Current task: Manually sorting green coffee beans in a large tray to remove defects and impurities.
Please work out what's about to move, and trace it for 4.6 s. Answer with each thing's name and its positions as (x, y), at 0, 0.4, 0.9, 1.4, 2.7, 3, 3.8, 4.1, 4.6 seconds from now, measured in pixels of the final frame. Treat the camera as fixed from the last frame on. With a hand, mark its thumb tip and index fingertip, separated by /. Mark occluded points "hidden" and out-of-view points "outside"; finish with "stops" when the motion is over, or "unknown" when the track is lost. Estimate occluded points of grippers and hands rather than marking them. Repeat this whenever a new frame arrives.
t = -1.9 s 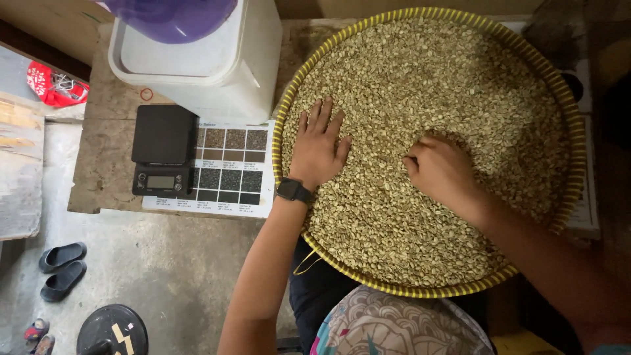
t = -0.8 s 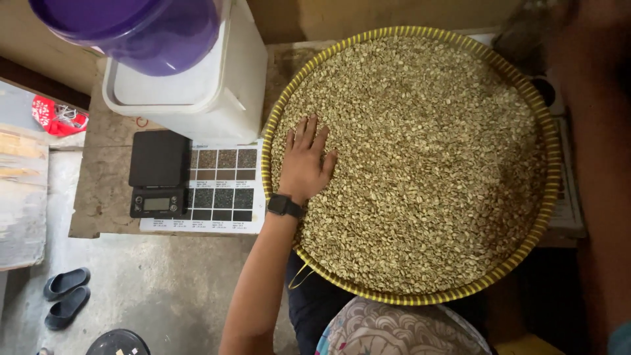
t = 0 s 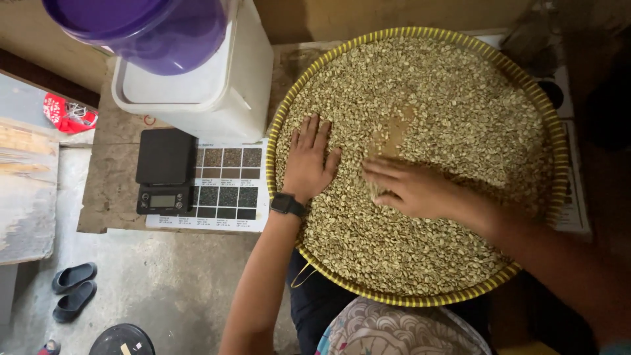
left hand: (339, 148)/(328, 122) (366, 132)/(342, 97) (461, 188)/(459, 136) (365, 213)/(336, 172) (341, 212)/(312, 179) (350, 182)/(311, 148) (466, 192)/(453, 149) (479, 265)/(485, 214) (420, 186)/(419, 152)
right hand: (377, 195)/(364, 168) (453, 136)/(452, 120) (475, 122)/(490, 102) (408, 163)/(416, 127) (388, 129)/(393, 94) (416, 167)/(418, 127) (460, 151)/(464, 134) (471, 144)/(475, 131) (474, 142)/(490, 119)

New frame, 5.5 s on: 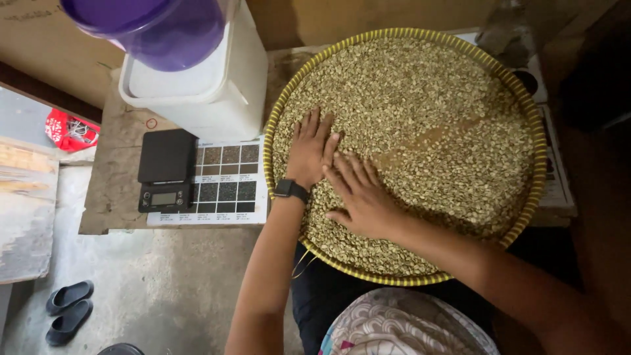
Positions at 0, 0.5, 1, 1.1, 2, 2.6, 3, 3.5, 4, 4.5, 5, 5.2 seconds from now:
left hand: (337, 133)/(330, 112) (322, 127)/(323, 113) (326, 127)/(325, 113) (326, 127)/(325, 113) (328, 127)/(326, 114) (331, 131)/(327, 116) (330, 129)/(327, 115) (331, 129)/(327, 115) (333, 128)/(327, 115) (335, 133)/(328, 117) (333, 131)/(327, 115) (332, 128)/(326, 113)
right hand: (328, 207)/(329, 162) (357, 139)/(359, 107) (418, 133)/(421, 106) (419, 142)/(419, 117) (405, 164)/(407, 160) (470, 86)/(469, 90) (498, 50)/(496, 53) (407, 139)/(397, 127) (393, 146)/(392, 143) (526, 24)/(526, 36) (432, 95)/(431, 98) (385, 136)/(383, 136)

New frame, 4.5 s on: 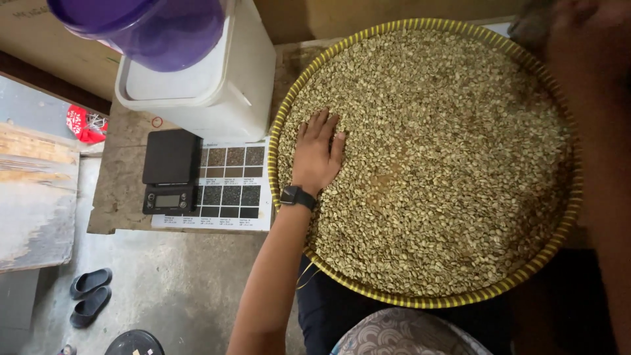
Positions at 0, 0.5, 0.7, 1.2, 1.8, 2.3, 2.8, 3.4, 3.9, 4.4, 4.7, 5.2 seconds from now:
right hand: (569, 5)/(568, 20) (452, 92)/(451, 94) (398, 137)/(395, 136) (389, 145)/(388, 141) (392, 150)/(389, 142) (565, 0)/(561, 7) (427, 108)/(421, 107) (401, 123)/(398, 123) (425, 105)/(426, 101) (554, 8)/(548, 13) (409, 111)/(406, 110) (385, 123)/(384, 119)

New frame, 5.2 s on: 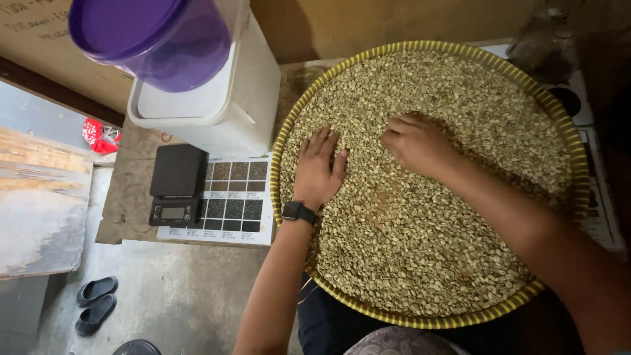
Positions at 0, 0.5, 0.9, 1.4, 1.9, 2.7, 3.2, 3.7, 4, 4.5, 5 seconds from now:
left hand: (344, 148)/(337, 131) (344, 148)/(337, 131) (344, 148)/(337, 131) (344, 151)/(338, 133) (346, 151)/(339, 133) (337, 148)/(340, 140) (350, 151)/(347, 149) (353, 181)/(354, 174) (355, 182)/(356, 176) (361, 180)/(359, 178) (361, 180)/(360, 179)
right hand: (390, 143)/(390, 139) (401, 141)/(397, 140) (388, 147)/(386, 144) (489, 76)/(486, 75) (539, 50)/(533, 52) (430, 130)/(429, 125) (431, 129)/(429, 123) (432, 130)/(429, 124) (433, 129)/(428, 122) (430, 131)/(427, 124) (429, 131)/(426, 123)

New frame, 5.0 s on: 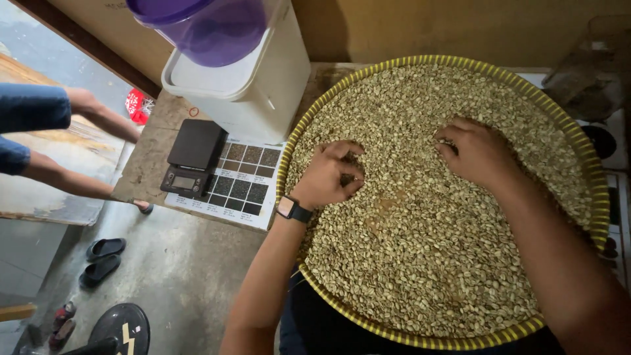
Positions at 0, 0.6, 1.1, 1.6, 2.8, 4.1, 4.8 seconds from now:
left hand: (364, 183)/(363, 182) (363, 170)/(360, 168) (405, 142)/(411, 145) (432, 134)/(430, 129) (402, 148)/(410, 137) (394, 149)/(404, 129) (402, 151)/(402, 123)
right hand: (442, 146)/(442, 138) (432, 146)/(431, 139) (410, 154)/(408, 138) (464, 123)/(461, 118) (512, 108)/(506, 106) (587, 82)/(590, 73) (588, 83)/(590, 72)

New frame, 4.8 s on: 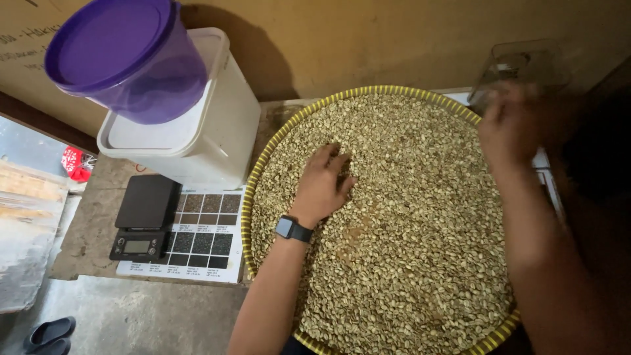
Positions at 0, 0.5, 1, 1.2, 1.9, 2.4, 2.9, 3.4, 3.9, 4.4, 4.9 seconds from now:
right hand: (495, 104)/(494, 95) (403, 154)/(402, 141) (401, 149)/(401, 141) (402, 148)/(402, 141) (407, 147)/(406, 140) (522, 83)/(527, 80) (533, 79)/(530, 78) (415, 148)/(408, 144) (408, 151)/(406, 145) (437, 120)/(436, 120) (486, 100)/(483, 96)

